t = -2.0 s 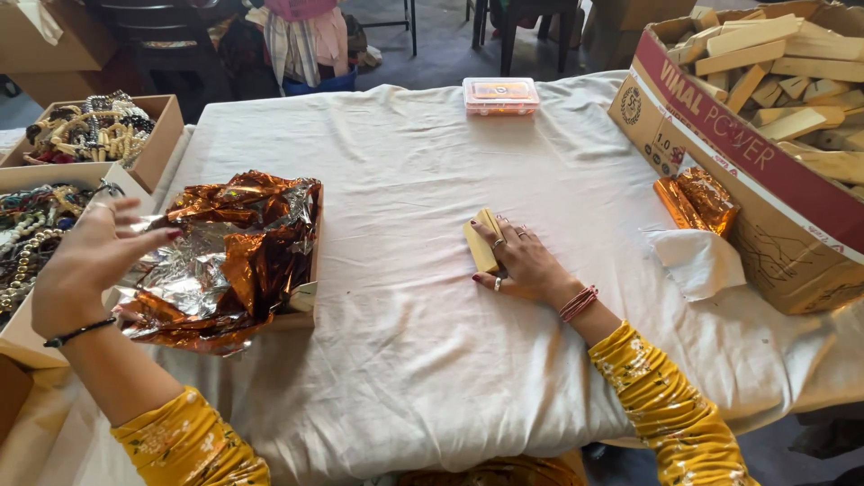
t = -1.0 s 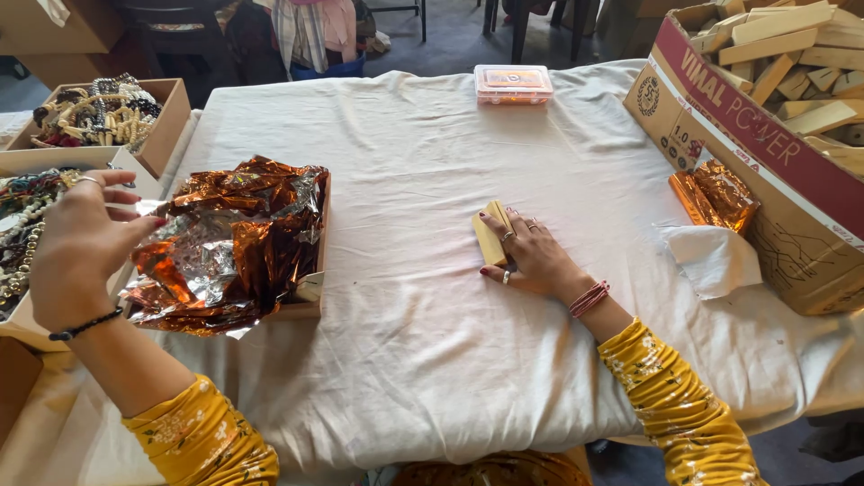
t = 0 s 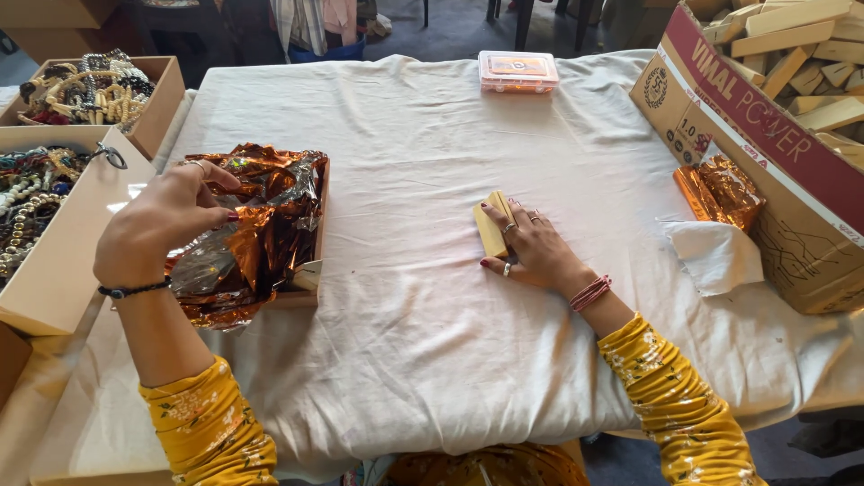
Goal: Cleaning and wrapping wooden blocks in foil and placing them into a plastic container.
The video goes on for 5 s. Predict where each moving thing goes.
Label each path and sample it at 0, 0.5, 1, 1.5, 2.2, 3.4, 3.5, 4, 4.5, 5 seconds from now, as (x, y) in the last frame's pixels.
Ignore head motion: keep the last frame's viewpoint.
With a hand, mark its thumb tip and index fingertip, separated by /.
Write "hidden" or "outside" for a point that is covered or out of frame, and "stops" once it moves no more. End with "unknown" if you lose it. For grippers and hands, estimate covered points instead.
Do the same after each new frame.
pair of pale wooden blocks: (494, 225) (494, 225) (494, 225) (494, 225) (494, 225) (494, 225) (495, 224) (502, 218) (508, 213) (512, 217)
orange and silver foil sheet: hidden hidden hidden hidden (252, 157) (442, 179) (468, 232) (455, 242) (443, 263) (453, 267)
left hand: (224, 216)/(231, 189) (214, 208)/(219, 204) (238, 163)/(235, 141) (228, 160)/(235, 151) (232, 138)/(231, 144) (483, 228)/(475, 227) (502, 287)/(488, 282) (474, 308)/(457, 300) (461, 271)/(454, 244) (458, 272)/(466, 252)
right hand: (482, 263)/(486, 203) (483, 262)/(486, 203) (482, 262)/(488, 200) (483, 267)/(487, 204) (483, 265)/(487, 205) (482, 263)/(487, 204) (491, 267)/(495, 214) (513, 254)/(518, 240) (513, 222)/(510, 203) (526, 215)/(524, 206)

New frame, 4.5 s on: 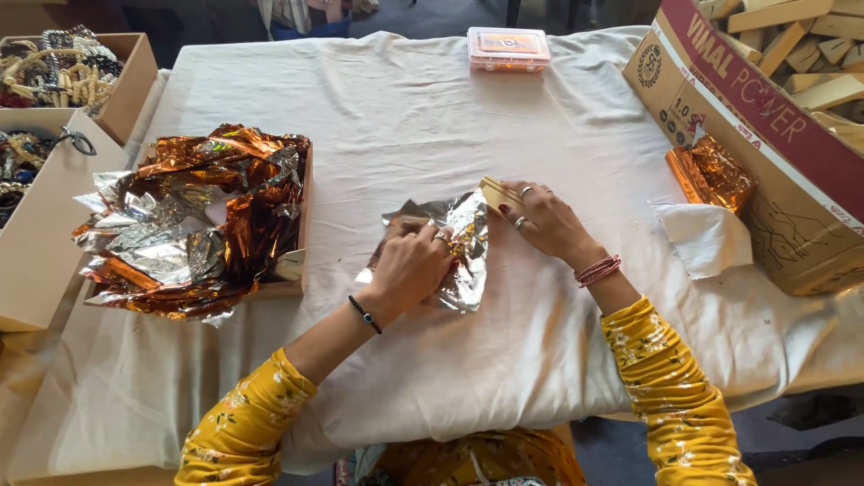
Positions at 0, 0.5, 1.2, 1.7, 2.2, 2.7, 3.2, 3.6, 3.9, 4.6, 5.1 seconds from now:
pair of pale wooden blocks: (502, 198) (507, 203) (534, 188) (503, 203) (512, 202) (533, 194) (473, 227) (479, 206) (473, 241) (462, 252) (461, 246)
orange and silver foil sheet: (436, 250) (446, 254) (438, 253) (432, 257) (433, 251) (435, 253) (435, 252) (440, 253) (442, 253) (464, 250) (463, 247)
left hand: (455, 258)/(447, 231) (451, 259)/(459, 238) (464, 284)/(449, 241) (466, 281)/(436, 220) (469, 285)/(434, 212) (473, 281)/(438, 215) (459, 284)/(424, 202) (471, 288)/(427, 204) (449, 285)/(426, 207) (454, 297)/(429, 197) (450, 278)/(447, 216)
right hand: (507, 207)/(504, 187) (520, 199)/(518, 190) (540, 196)/(541, 171) (510, 214)/(511, 190) (516, 219)/(519, 193) (533, 212)/(543, 191) (485, 241)/(474, 219) (484, 226)/(484, 202) (476, 259)/(469, 230) (467, 269)/(462, 241) (465, 265)/(456, 227)

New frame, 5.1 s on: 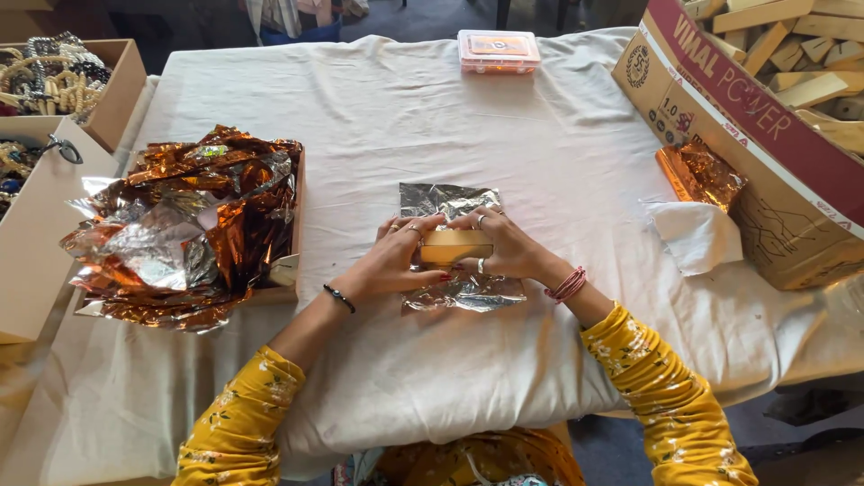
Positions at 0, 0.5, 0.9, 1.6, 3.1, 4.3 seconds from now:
left hand: (444, 279)/(441, 217) (447, 281)/(429, 200) (452, 283)/(428, 200) (439, 294)/(438, 276) (420, 252)/(422, 245) (452, 279)/(465, 245)
right hand: (460, 266)/(450, 227) (452, 266)/(449, 226) (458, 263)/(456, 228) (462, 265)/(457, 231) (476, 243)/(476, 240) (500, 271)/(483, 242)

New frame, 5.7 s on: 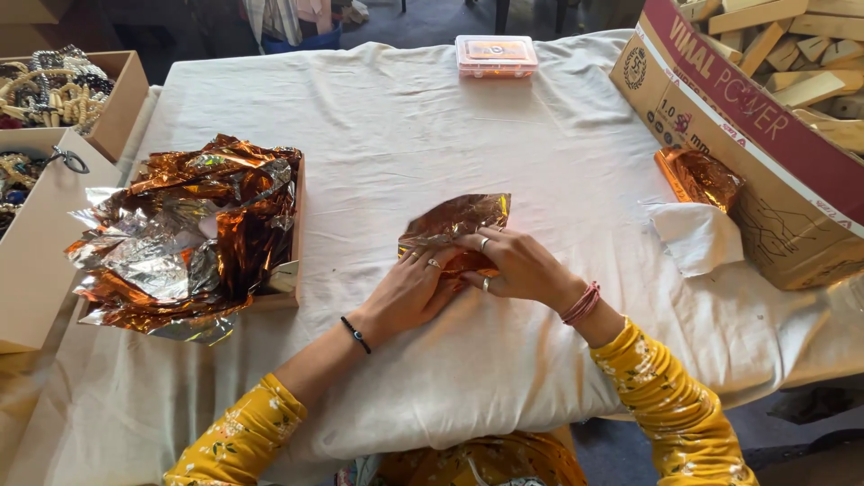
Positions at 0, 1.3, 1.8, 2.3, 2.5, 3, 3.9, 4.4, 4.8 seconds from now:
orange and silver foil sheet: (456, 243) (461, 251) (462, 251) (455, 250) (451, 248) (450, 245) (466, 267) stops
left hand: (456, 285)/(456, 249) (441, 283)/(443, 255) (433, 260)/(439, 249) (432, 257)/(433, 249) (433, 249)/(429, 243) (413, 238)/(416, 232) (454, 289)/(459, 257) (455, 288)/(454, 265) (456, 290)/(456, 265)
right hand: (466, 276)/(461, 244) (474, 276)/(475, 263) (475, 260)/(476, 263) (473, 258)/(478, 252) (475, 248)/(471, 238) (469, 273)/(475, 244) (479, 242)/(481, 227) (490, 249)/(486, 245) (489, 267)/(484, 262)

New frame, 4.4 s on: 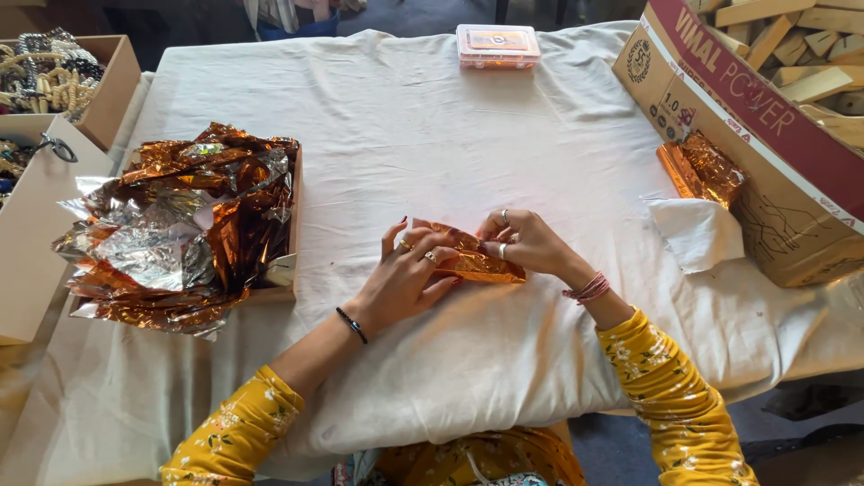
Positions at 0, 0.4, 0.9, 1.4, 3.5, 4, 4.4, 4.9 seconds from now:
left hand: (454, 282)/(453, 259) (456, 284)/(456, 259) (454, 281)/(457, 250) (451, 273)/(451, 244) stops
right hand: (490, 243)/(486, 239) (489, 261)/(484, 256) (482, 280)/(474, 250) (478, 271)/(474, 243) unknown

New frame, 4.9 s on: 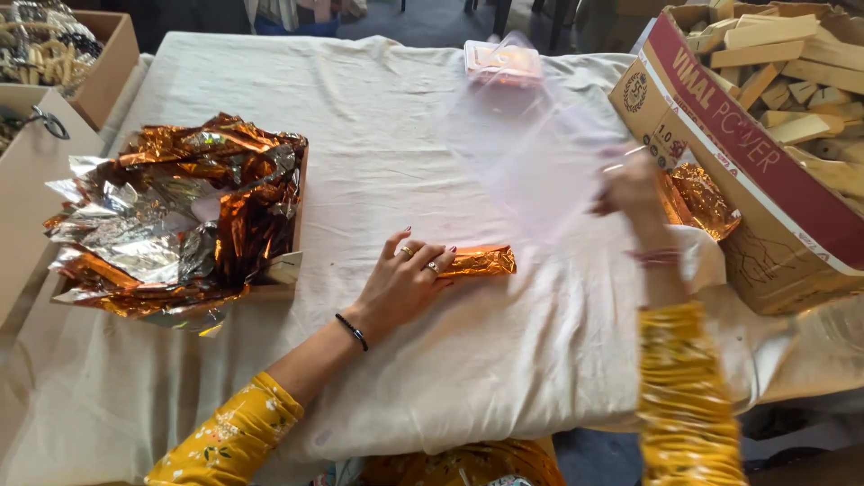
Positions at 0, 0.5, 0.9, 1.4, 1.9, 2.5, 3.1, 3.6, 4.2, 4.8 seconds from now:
orange and silver foil sheet: (468, 262) (472, 263) (450, 234) (462, 251) (462, 247) (467, 252) (468, 254) (471, 255) stops
clear plastic container with open hinged lid: (529, 151) (485, 189) (445, 217) (443, 246) (446, 245) (461, 250) (469, 252) stops
left hand: (448, 283)/(451, 252) (454, 282)/(458, 236) (430, 260)/(428, 230) (442, 270)/(441, 243) (446, 267)/(401, 204) (418, 293)/(402, 224) (427, 287)/(425, 220) (434, 286)/(449, 235) (450, 266)/(451, 245) (448, 267)/(443, 251)
right hand: (592, 173)/(585, 169) (537, 205)/(542, 199) (500, 241)/(505, 247) (495, 271)/(490, 214) (493, 254)/(488, 230) (499, 260)/(494, 240) (504, 261)/(494, 244) (506, 256)/(496, 243) (509, 251)/(499, 243) (509, 242)/(509, 229)

